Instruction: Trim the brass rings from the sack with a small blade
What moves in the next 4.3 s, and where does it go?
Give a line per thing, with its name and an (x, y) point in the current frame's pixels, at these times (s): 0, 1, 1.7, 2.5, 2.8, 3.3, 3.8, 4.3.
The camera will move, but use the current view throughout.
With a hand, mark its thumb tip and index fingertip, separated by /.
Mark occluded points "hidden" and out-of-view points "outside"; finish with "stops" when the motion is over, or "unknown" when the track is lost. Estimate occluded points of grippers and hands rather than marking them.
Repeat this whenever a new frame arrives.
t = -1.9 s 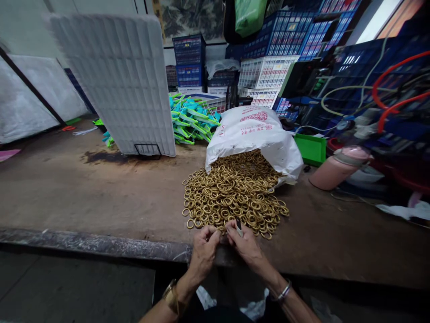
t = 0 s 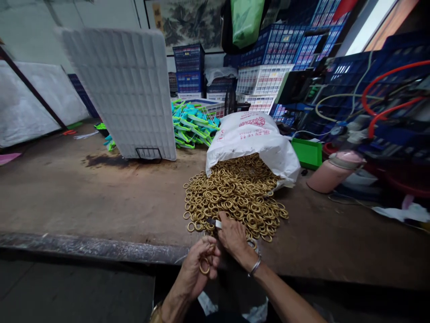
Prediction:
small blade: (216, 223) (239, 228) (235, 231) (234, 236) (236, 233) (230, 239) (218, 224) (228, 227)
brass ring: hidden (223, 231) (222, 235) (223, 239) (224, 242) (224, 242) (210, 247) (207, 251)
left hand: (211, 242)/(214, 241) (223, 227)/(222, 226) (222, 234)/(219, 241) (223, 240)/(224, 249) (221, 239)/(223, 248) (225, 243)/(224, 255) (209, 239)/(212, 245) (212, 234)/(212, 239)
right hand: (224, 227)/(220, 219) (228, 226)/(231, 237) (224, 231)/(225, 236) (224, 232)/(228, 245) (228, 233)/(228, 244) (238, 246)/(230, 241) (227, 228)/(223, 224) (231, 231)/(225, 228)

